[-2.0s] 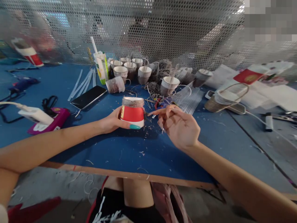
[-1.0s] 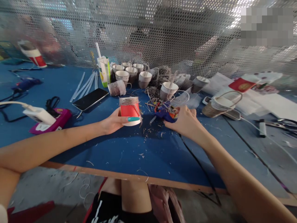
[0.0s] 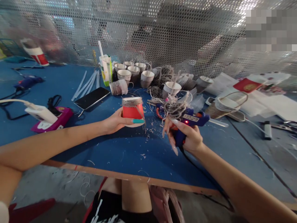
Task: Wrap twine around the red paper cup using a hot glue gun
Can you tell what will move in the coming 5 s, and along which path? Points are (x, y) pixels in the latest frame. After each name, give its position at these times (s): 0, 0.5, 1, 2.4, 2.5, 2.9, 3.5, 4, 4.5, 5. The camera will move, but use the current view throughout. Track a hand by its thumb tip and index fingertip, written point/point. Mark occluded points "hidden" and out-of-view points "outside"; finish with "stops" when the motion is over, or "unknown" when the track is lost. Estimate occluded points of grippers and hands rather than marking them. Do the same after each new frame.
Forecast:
red paper cup partly wrapped in twine: (133, 111) (136, 114) (136, 113) (134, 112) (135, 112) (137, 113) (137, 113) (136, 116) stops
blue hot glue gun: (187, 119) (179, 122) (179, 122) (174, 112) (167, 110) stops
left hand: (137, 122)/(140, 110) (138, 126)/(142, 114) (139, 126)/(141, 112) (139, 125)/(139, 111) (140, 123)/(140, 111) (141, 126)/(137, 110) (142, 126)/(140, 111) (139, 130)/(142, 113) (139, 130)/(145, 113) (141, 129)/(143, 113)
right hand: (173, 119)/(169, 130) (157, 124)/(164, 140) (155, 125)/(168, 139) (162, 115)/(177, 108) (159, 118)/(177, 103) (157, 141)/(154, 136) (176, 118)/(172, 123) (174, 121)/(164, 126) (179, 115)/(172, 122) (179, 114)/(171, 122)

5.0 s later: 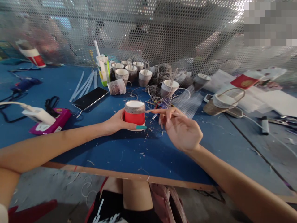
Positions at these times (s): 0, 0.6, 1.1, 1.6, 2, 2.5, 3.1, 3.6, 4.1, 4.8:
red paper cup partly wrapped in twine: (135, 115) (135, 115) (135, 114) (133, 115) (133, 113) (131, 109) (131, 109) stops
blue hot glue gun: (164, 106) (164, 106) (164, 106) (164, 106) (164, 106) (167, 111) (184, 107) (179, 114) stops
left hand: (140, 128)/(142, 112) (141, 126)/(139, 112) (143, 125)/(137, 110) (139, 126)/(139, 109) (137, 123)/(140, 108) (134, 119)/(138, 108) (135, 120)/(136, 106) (137, 119)/(136, 108) stops
right hand: (176, 112)/(170, 120) (172, 113)/(166, 120) (162, 129)/(156, 127) (168, 119)/(165, 124) (166, 112)/(172, 109) (171, 116)/(172, 110) (180, 107)/(171, 116) (162, 117)/(165, 134) (161, 116)/(164, 133) (158, 118)/(165, 136)

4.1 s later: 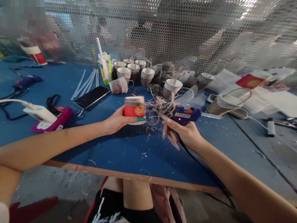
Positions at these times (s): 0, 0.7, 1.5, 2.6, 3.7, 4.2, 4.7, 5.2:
red paper cup partly wrapped in twine: (135, 110) (135, 110) (134, 109) (134, 109) (137, 113) (138, 113) stops
blue hot glue gun: (182, 115) (181, 116) (183, 114) (184, 109) (174, 106) stops
left hand: (140, 120)/(139, 108) (141, 120)/(139, 107) (139, 119)/(139, 107) (137, 119)/(138, 107) (140, 125)/(138, 108) (139, 126)/(140, 109) (138, 129)/(142, 112) (138, 130)/(144, 113)
right hand: (164, 116)/(167, 134) (162, 118)/(168, 136) (164, 115)/(171, 134) (165, 107)/(172, 122) (170, 116)/(158, 120) (173, 115)/(161, 121) (175, 115)/(163, 123) (173, 119)/(160, 128)

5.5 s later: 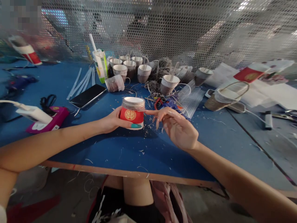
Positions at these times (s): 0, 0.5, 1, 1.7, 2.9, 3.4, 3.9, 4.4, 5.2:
red paper cup partly wrapped in twine: (133, 113) (133, 113) (135, 113) (135, 114) (136, 115) (133, 107) stops
blue hot glue gun: (170, 104) (170, 104) (170, 104) (170, 104) (170, 104) (170, 104) (170, 104) (170, 104) (174, 110)
left hand: (134, 127)/(141, 111) (133, 128)/(141, 112) (134, 127)/(142, 111) (135, 130)/(139, 108) (138, 130)/(140, 106) (138, 119)/(134, 102) (134, 117)/(128, 100) stops
right hand: (175, 110)/(161, 122) (178, 105)/(165, 117) (178, 103)/(166, 116) (184, 101)/(174, 109) (183, 102)/(171, 118) (204, 81)/(197, 110) (191, 94)/(189, 116) (175, 118)/(184, 120) (177, 120)/(183, 111)

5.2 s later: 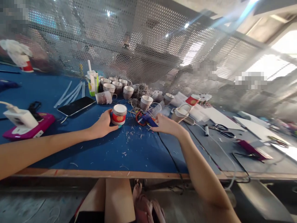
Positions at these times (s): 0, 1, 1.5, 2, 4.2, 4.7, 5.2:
red paper cup partly wrapped in twine: (119, 115) (116, 112) (111, 106) (111, 101) stops
blue hot glue gun: (148, 120) (158, 111) (156, 115) stops
tangled bundle of twine: (144, 90) (144, 90) (144, 90) (144, 90) (140, 89) (149, 89) (145, 97)
left hand: (119, 126)/(114, 110) (118, 122)/(111, 105) (112, 116)/(105, 101) (104, 113)/(101, 98) (99, 83)/(95, 78) (147, 80)/(147, 82) (141, 76)/(143, 77)
right hand: (152, 128)/(155, 122) (159, 115)/(163, 113) (154, 128)/(158, 127) (137, 78)/(141, 81) (144, 76)/(140, 71) (153, 79)/(150, 74) (140, 101)/(143, 98)

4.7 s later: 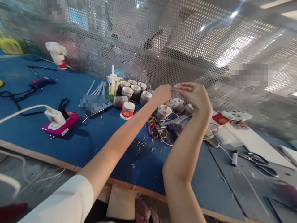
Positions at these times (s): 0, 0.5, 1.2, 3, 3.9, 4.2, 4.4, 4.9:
tangled bundle of twine: (170, 99) (163, 106) (160, 102) (158, 105) (158, 108) (156, 106) (155, 108) (153, 108)
left hand: (168, 91)/(169, 92) (163, 86)/(165, 86) (159, 77)/(164, 74) (171, 94)/(174, 89) (171, 88)/(171, 89) unknown
right hand: (176, 91)/(174, 85) (157, 111)/(161, 107) (171, 108)/(179, 107) (187, 69)/(184, 69) (198, 62)/(187, 54) (181, 80)/(179, 71) (159, 103)/(158, 91) (150, 106)/(154, 91)

